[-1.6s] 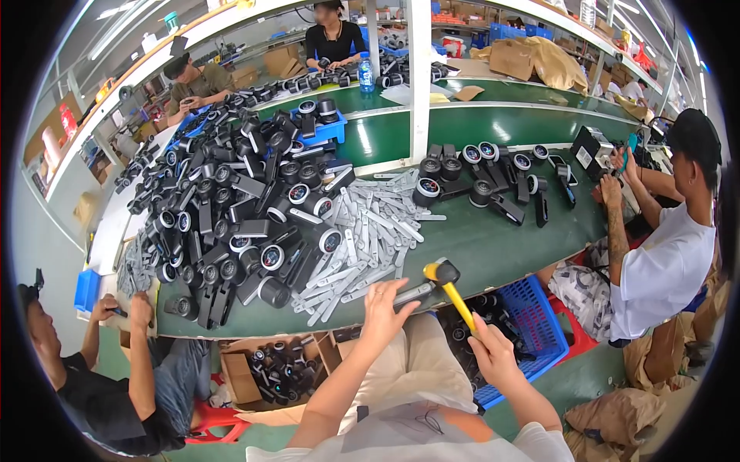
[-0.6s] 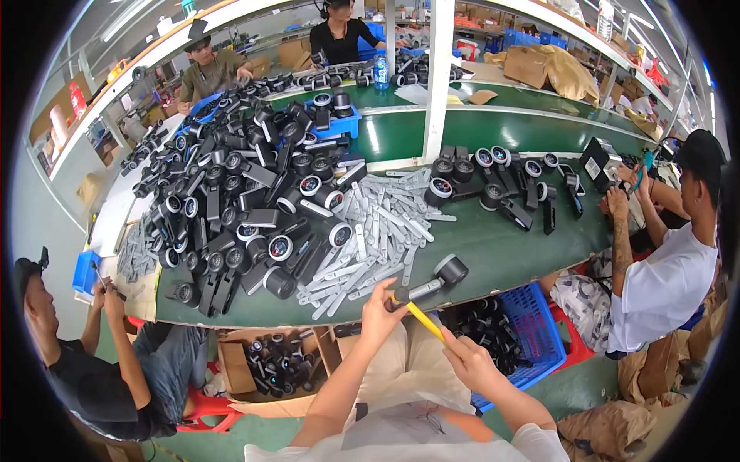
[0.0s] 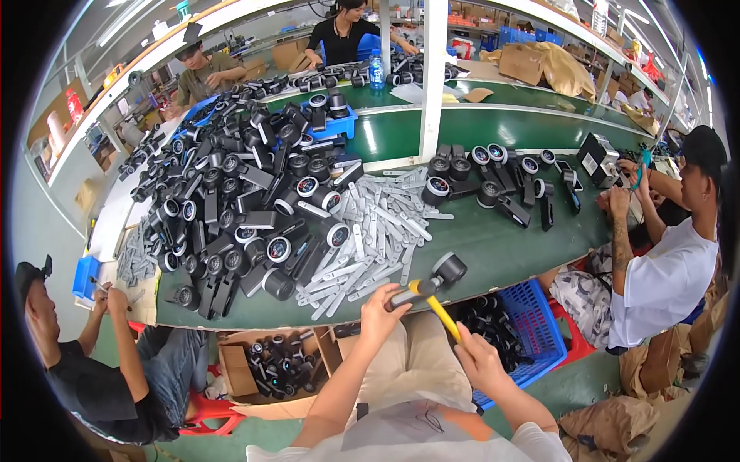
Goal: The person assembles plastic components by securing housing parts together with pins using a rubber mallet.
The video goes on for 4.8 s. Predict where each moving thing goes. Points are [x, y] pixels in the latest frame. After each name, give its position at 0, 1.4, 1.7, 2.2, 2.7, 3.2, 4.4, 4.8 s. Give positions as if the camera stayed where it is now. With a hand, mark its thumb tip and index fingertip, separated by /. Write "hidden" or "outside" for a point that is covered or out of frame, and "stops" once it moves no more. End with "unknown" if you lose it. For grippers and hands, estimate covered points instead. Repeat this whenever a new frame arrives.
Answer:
yellow-handled rubber mallet: [443, 313] [463, 286] [465, 291] [499, 299] [515, 303] [494, 297] [488, 302] [484, 296]
black handheld fan housing: [431, 283] [193, 177] hidden hidden hidden hidden hidden hidden
black handheld fan housing: [501, 202] [501, 202] [501, 202] [505, 208] [489, 217] [444, 266] [449, 262] [449, 262]
left hand: [408, 305]/[395, 286] [189, 203]/[176, 197] [263, 214]/[260, 207] [487, 225]/[490, 213] [490, 245]/[495, 239] [395, 242]/[389, 229] [440, 271]/[439, 258] [439, 274]/[437, 262]
right hand: [458, 349]/[460, 323] [468, 324]/[470, 297] [467, 328]/[472, 305] [492, 338]/[503, 314] [507, 340]/[516, 319] [489, 335]/[498, 311] [486, 343]/[494, 316] [484, 336]/[491, 311]

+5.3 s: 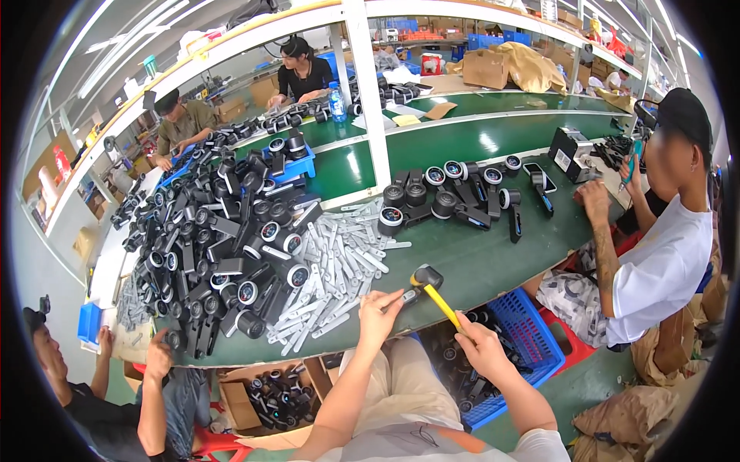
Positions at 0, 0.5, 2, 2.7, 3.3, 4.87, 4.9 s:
yellow-handled rubber mallet: [443, 306] [441, 310] [428, 321] [408, 336] [441, 305] [467, 242] [466, 245]
left hand: [401, 303]/[401, 293] [402, 304]/[402, 299] [397, 316]/[388, 303] [397, 316]/[388, 305] [397, 316]/[389, 305] [424, 283]/[420, 271] [435, 281]/[428, 269]
right hand: [458, 339]/[457, 313] [460, 335]/[458, 311] [448, 355]/[446, 330] [433, 363]/[428, 339] [458, 341]/[459, 317] [480, 269]/[482, 250] [478, 270]/[479, 251]

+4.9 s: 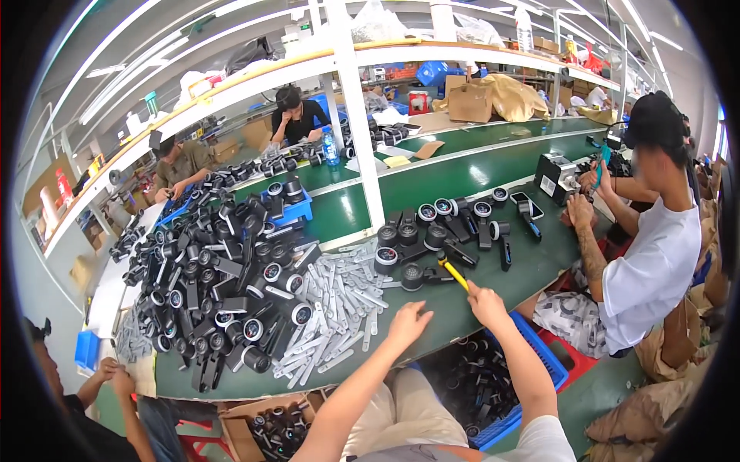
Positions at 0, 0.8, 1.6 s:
yellow-handled rubber mallet: [458, 276] [456, 341] [455, 342]
black handheld fan housing: [429, 275] [409, 323] [409, 323]
left hand: [430, 313]/[423, 302] [384, 305]/[382, 301] [385, 322]/[384, 315]
right hand: [471, 299]/[471, 281] [465, 375]/[466, 354] [462, 378]/[464, 354]

